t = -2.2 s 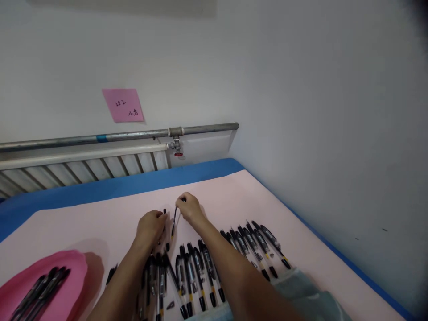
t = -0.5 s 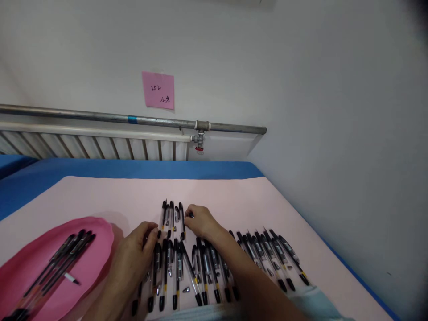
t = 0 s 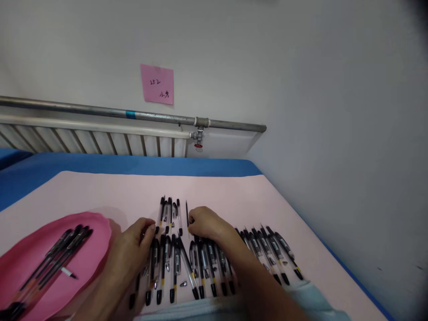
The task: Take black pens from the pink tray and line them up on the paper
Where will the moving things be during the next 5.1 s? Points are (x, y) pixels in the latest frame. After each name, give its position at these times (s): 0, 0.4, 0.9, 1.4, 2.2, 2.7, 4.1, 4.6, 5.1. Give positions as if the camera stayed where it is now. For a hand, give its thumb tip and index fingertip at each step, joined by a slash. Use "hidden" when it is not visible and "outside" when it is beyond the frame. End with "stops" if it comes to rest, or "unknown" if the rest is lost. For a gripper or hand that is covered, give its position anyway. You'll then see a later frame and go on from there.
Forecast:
left hand: (155, 224)/(156, 226) (155, 225)/(157, 229) (155, 226)/(158, 230) (155, 227)/(158, 230) (156, 227)/(158, 232) (156, 229)/(158, 233) (155, 229)/(156, 236) stops
right hand: (195, 229)/(190, 228) (195, 230)/(191, 231) (194, 226)/(190, 227) (192, 216)/(186, 208) (193, 223)/(189, 220) (191, 229)/(187, 230) (191, 216)/(186, 214) (188, 229)/(187, 226) (190, 218)/(186, 216)

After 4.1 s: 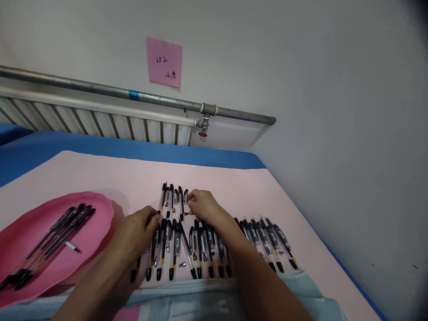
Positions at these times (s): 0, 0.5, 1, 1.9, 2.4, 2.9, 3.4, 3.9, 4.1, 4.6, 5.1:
black pen with clear barrel: hidden hidden hidden hidden (75, 215) (80, 209) (205, 221) (198, 227) stops
clear pen cap with black clip: hidden hidden hidden hidden hidden (87, 198) (219, 205) hidden hidden hidden hidden
left hand: (158, 213)/(158, 219) (158, 215)/(158, 220) (158, 215)/(158, 221) (130, 204)/(135, 206) (87, 219)/(79, 232) (95, 208)/(93, 213) (216, 214)/(214, 216) (210, 221)/(203, 227) (206, 220)/(202, 233) (205, 220)/(202, 234) (204, 220)/(204, 230)
right hand: (193, 204)/(188, 201) (190, 216)/(189, 213) (192, 205)/(187, 203) (192, 201)/(187, 197) (191, 203)/(186, 201) (190, 197)/(185, 195) (227, 193)/(213, 196) (205, 209)/(207, 216) (205, 209)/(206, 215) (206, 211)/(207, 214) (206, 212)/(201, 211)

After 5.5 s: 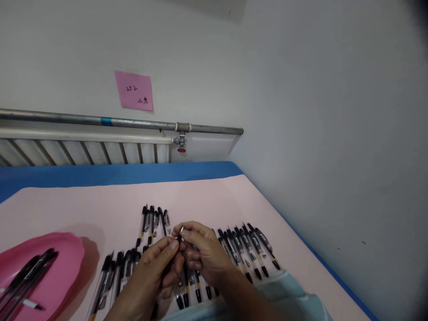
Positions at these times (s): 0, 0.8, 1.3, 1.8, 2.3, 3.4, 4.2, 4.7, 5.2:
black pen with clear barrel: (173, 251) (170, 264) (171, 268) (163, 276) (161, 276) (179, 222) (170, 221) stops
thin black ink refill: hidden (184, 232) (191, 232) (179, 260) (164, 278) (183, 221) (191, 217) (176, 219) (174, 220)
left hand: (179, 240)/(182, 250) (181, 240)/(185, 249) (184, 245)/(185, 260) (176, 241)/(177, 244) (179, 239)/(179, 249) (146, 222)/(150, 226) (143, 222)/(148, 227) (143, 223)/(150, 229) (145, 227)/(148, 234)
right hand: (181, 231)/(178, 230) (198, 218)/(198, 218) (199, 221)/(201, 220) (179, 239)/(181, 238) (176, 237)/(176, 235) (177, 200)/(181, 202) (191, 210)/(191, 211) (179, 218)/(174, 217) (178, 215)/(173, 217)

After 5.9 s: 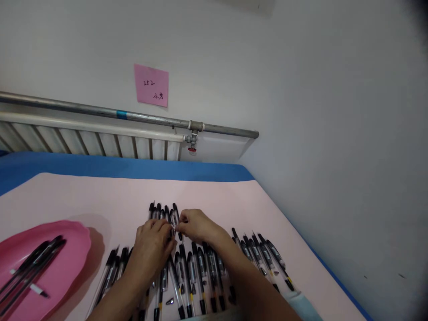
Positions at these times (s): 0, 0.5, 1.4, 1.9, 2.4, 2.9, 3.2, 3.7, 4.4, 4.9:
clear pen cap with black clip: hidden hidden hidden hidden hidden hidden hidden hidden (190, 208) (182, 217)
left hand: (172, 237)/(174, 231) (169, 234)/(173, 233) (166, 229)/(172, 228) (160, 228)/(167, 222) (156, 229)/(161, 223) (155, 230)/(160, 225) stops
right hand: (179, 227)/(181, 228) (179, 224)/(180, 224) (177, 226)/(176, 225) (178, 224)/(179, 225) (190, 224)/(186, 223) (189, 218)/(183, 218) (196, 223)/(191, 221) (192, 231)/(186, 230) (190, 212)/(185, 205) (187, 217)/(182, 211)

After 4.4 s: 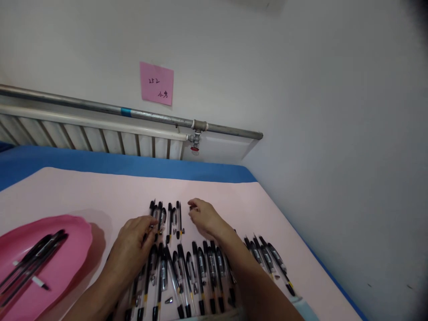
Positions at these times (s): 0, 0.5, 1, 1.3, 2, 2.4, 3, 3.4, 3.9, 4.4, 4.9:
clear pen cap with black clip: (191, 208) (183, 216) stops
black pen with clear barrel: hidden hidden (33, 239) (32, 252) (133, 241) (209, 259) (183, 264) stops
clear pen cap with black clip: hidden hidden hidden (43, 241) (141, 221) (224, 239) (209, 246) stops
left hand: (153, 228)/(158, 224) (153, 227)/(158, 223) (47, 232)/(55, 241) (41, 253)/(37, 270) (135, 241)/(135, 245) (215, 260)/(203, 268) (194, 260)/(188, 265) (193, 256)/(187, 268) (192, 255)/(186, 270) stops
right hand: (191, 212)/(186, 205) (188, 216)/(183, 210) (166, 225)/(155, 220) (167, 259)/(155, 255) (182, 250)/(172, 251) (231, 226)/(217, 229) (190, 242)/(196, 248) (194, 240)/(192, 238) (193, 240)/(194, 241) (190, 243)/(197, 247) (194, 242)/(194, 241)

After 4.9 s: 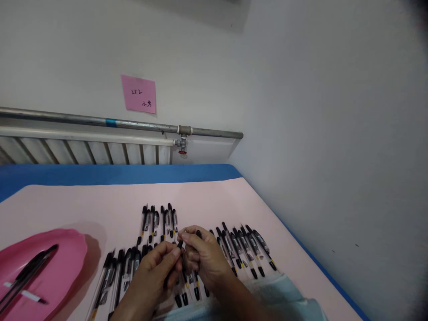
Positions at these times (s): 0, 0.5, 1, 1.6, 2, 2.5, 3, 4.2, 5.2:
black pen with clear barrel: (175, 254) (178, 260) (169, 262) (166, 278) (169, 284) (185, 217) (184, 216) (177, 218) (177, 218)
thin black ink refill: hidden (192, 235) (201, 234) (181, 275) (178, 278) (190, 220) (186, 218) (179, 218) (179, 218)
clear pen cap with black clip: (199, 235) (211, 225) (217, 220) (195, 237) (192, 237) (208, 200) (194, 196) (185, 209) (178, 221)
left hand: (182, 245)/(178, 261) (185, 248)/(179, 266) (179, 245)/(174, 259) (180, 248)/(177, 242) (180, 246)/(175, 250) (162, 231)/(163, 238) (164, 232)/(165, 239) (155, 230)/(158, 234) (87, 230)/(92, 229)
right hand: (183, 233)/(184, 234) (196, 219)/(198, 221) (204, 215)/(206, 219) (178, 237)/(178, 235) (175, 239)/(178, 241) (196, 195)/(198, 196) (186, 197)/(187, 200) (185, 211)/(182, 205) (195, 244)/(189, 248)

